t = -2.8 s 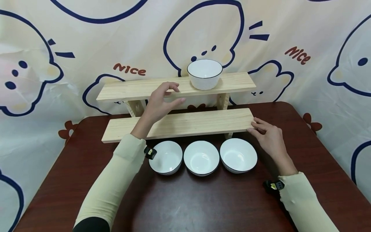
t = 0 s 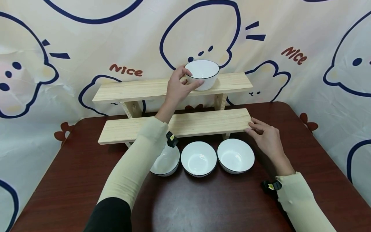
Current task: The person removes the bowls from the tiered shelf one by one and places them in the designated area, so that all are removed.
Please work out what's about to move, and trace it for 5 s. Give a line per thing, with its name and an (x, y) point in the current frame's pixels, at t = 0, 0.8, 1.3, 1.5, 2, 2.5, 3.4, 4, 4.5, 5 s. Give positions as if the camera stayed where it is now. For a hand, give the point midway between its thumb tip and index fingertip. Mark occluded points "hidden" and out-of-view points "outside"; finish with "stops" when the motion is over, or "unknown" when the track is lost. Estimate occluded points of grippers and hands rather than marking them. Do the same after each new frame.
white bowl with dark rim: (202, 74) (196, 76) (186, 78) (184, 78) (175, 81) (165, 85) (143, 98) (131, 112) (131, 122) (130, 133)
left hand: (193, 79) (186, 80) (175, 82) (173, 83) (164, 87) (154, 92) (130, 107) (118, 122) (118, 133) (114, 146)

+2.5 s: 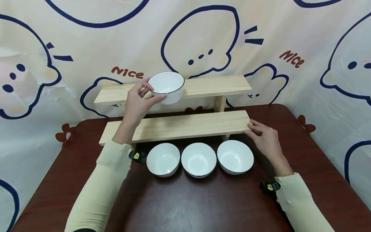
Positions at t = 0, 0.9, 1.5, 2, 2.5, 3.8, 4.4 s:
white bowl with dark rim: (166, 87) (145, 99) (133, 113) (133, 123) (131, 134) (126, 152) (126, 156)
left hand: (155, 93) (132, 108) (120, 123) (120, 134) (116, 146) (110, 166) (112, 169)

